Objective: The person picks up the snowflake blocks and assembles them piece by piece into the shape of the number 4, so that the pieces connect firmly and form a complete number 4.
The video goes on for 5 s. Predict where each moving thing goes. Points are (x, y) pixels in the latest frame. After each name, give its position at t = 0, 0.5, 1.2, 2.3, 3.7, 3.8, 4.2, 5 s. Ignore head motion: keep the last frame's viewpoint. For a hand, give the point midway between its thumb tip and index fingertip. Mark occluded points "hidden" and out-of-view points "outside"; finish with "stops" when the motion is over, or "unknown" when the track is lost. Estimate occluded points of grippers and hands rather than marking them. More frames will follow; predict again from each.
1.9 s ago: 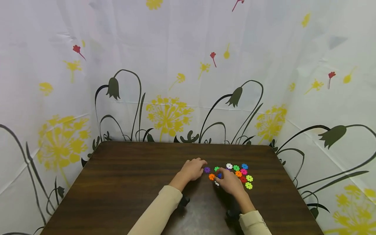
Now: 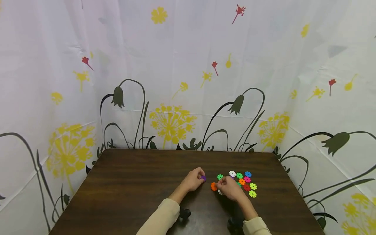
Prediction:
purple snowflake block: (204, 178) (201, 175) (197, 174) (199, 178) (177, 162) (175, 161) (176, 160) (177, 163)
orange snowflake block: (214, 187) (210, 176) (205, 175) (204, 179) (184, 162) (182, 160) (182, 159) (185, 163)
left hand: (197, 177) (193, 174) (189, 173) (192, 177) (172, 163) (172, 162) (171, 161) (173, 165)
right hand: (209, 185) (205, 176) (201, 174) (199, 178) (209, 174) (213, 178) (217, 182) (213, 180)

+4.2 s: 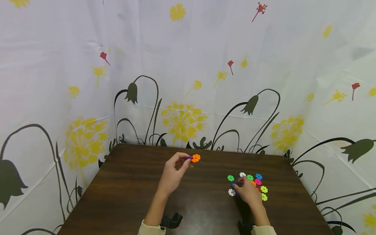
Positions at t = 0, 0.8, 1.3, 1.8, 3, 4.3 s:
purple snowflake block: (190, 158) (192, 161) (197, 162) (196, 163) (201, 166) (177, 167)
orange snowflake block: (196, 158) (198, 162) (203, 163) (203, 164) (207, 168) (184, 165)
dark blue snowflake block: (233, 185) (230, 182) (230, 165) (218, 164) (214, 168) (190, 161)
left hand: (184, 159) (186, 163) (191, 162) (190, 163) (195, 167) (181, 160)
right hand: (227, 183) (223, 181) (223, 165) (213, 164) (206, 166) (223, 189)

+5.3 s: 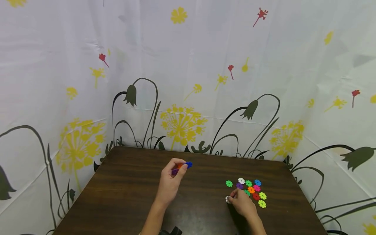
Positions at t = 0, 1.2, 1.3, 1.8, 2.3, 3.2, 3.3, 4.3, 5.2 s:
purple snowflake block: (175, 172) (177, 172) (179, 174) (185, 176) (187, 177) hidden hidden (178, 179) (180, 179)
orange snowflake block: (180, 167) (185, 168) (186, 168) (193, 172) (193, 175) (194, 174) (192, 173) (182, 173) (184, 174)
dark blue snowflake block: (188, 165) (191, 163) (194, 165) (201, 171) (202, 174) (201, 172) (199, 171) (189, 171) (191, 172)
white snowflake block: (228, 199) (223, 180) (223, 177) (214, 172) (211, 174) (210, 171) (208, 170) (196, 169) (198, 170)
left hand: (180, 164) (183, 164) (186, 165) (193, 171) (194, 174) (195, 172) (193, 172) (184, 170) (185, 173)
right hand: (221, 196) (216, 178) (216, 175) (207, 170) (204, 172) (208, 172) (209, 172) (228, 194) (229, 196)

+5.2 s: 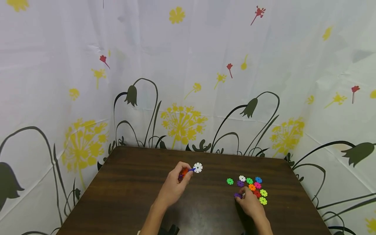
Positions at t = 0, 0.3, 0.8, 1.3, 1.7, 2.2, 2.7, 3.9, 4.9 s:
purple snowflake block: (180, 177) (181, 177) (178, 180) (177, 175) (185, 166) (188, 163) (189, 163) (182, 169) hidden
orange snowflake block: (184, 172) (185, 173) (183, 176) (182, 172) (190, 162) (193, 159) (195, 160) (186, 169) (184, 171)
dark blue snowflake block: (192, 170) (193, 171) (191, 175) (191, 169) (200, 161) (203, 159) (204, 158) (195, 165) (190, 162)
white snowflake block: (197, 168) (198, 169) (197, 173) (197, 167) (206, 159) (210, 157) (211, 158) (203, 166) (195, 157)
purple snowflake block: (238, 195) (237, 196) (233, 188) (229, 167) (223, 156) (224, 154) (222, 156) (210, 162) (197, 152)
left hand: (186, 171) (186, 172) (184, 175) (184, 168) (192, 160) (195, 158) (197, 159) (189, 168) (181, 161)
right hand: (229, 194) (229, 195) (227, 185) (221, 165) (217, 156) (218, 153) (217, 156) (203, 163) (216, 182)

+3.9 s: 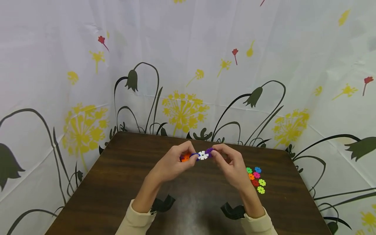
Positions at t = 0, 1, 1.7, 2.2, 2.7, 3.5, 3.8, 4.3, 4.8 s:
purple snowflake block: (182, 158) hidden (182, 163) (189, 167) (184, 161) hidden hidden hidden hidden
orange snowflake block: (186, 158) (184, 159) (186, 157) (192, 162) (190, 158) (192, 161) (193, 162) (180, 163) (174, 165)
dark blue snowflake block: (194, 155) (190, 151) (190, 152) (196, 154) (198, 157) (200, 159) (200, 160) (188, 161) (182, 164)
white snowflake block: (203, 155) (195, 147) (194, 146) (200, 149) (204, 157) (207, 158) (207, 160) (195, 161) (188, 163)
purple snowflake block: (210, 152) (200, 142) (199, 141) (204, 144) (211, 155) (213, 157) (214, 158) (202, 158) (195, 161)
green snowflake block: (229, 171) (229, 171) (228, 170) (223, 169) (223, 155) (220, 156) (220, 157) (209, 157) (202, 159)
left hand: (188, 157) (181, 150) (181, 150) (188, 153) (191, 156) (194, 159) (194, 160) (182, 161) (175, 164)
right hand: (203, 153) (216, 172) (221, 170) (217, 168) (218, 155) (214, 155) (216, 156) (229, 161) (231, 171)

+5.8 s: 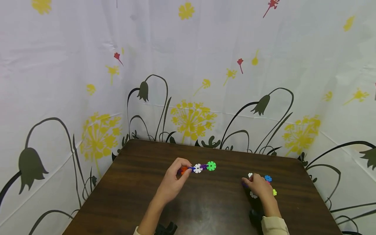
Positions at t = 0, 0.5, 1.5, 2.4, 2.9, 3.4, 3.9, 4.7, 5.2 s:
purple snowflake block: hidden hidden hidden (186, 172) (198, 175) (205, 183) (206, 177) (207, 168) (204, 163)
orange snowflake block: (184, 170) (183, 169) (186, 170) (190, 170) (204, 174) (210, 182) (209, 186) (202, 166) (196, 162)
dark blue snowflake block: (192, 168) (190, 167) (194, 168) (199, 167) (209, 170) (214, 176) (209, 180) (197, 160) (190, 163)
white snowflake block: (197, 168) (196, 167) (200, 168) (205, 167) (215, 167) (219, 173) (210, 176) (192, 157) (182, 163)
purple snowflake block: (204, 166) (202, 166) (207, 166) (212, 166) (220, 163) (222, 167) (210, 171) (187, 152) (175, 162)
green snowflake block: (211, 166) (209, 165) (214, 165) (219, 165) (227, 160) (227, 163) (213, 165) (180, 146) (166, 163)
purple snowflake block: (243, 183) (242, 186) (227, 165) (226, 162) (233, 155) (232, 156) (215, 158) (173, 141) (157, 163)
left hand: (185, 168) (184, 167) (187, 168) (192, 167) (199, 169) (204, 184) (204, 188) (202, 168) (201, 165)
right hand: (237, 181) (234, 182) (221, 164) (219, 163) (223, 156) (222, 157) (239, 162) (246, 193) (242, 189)

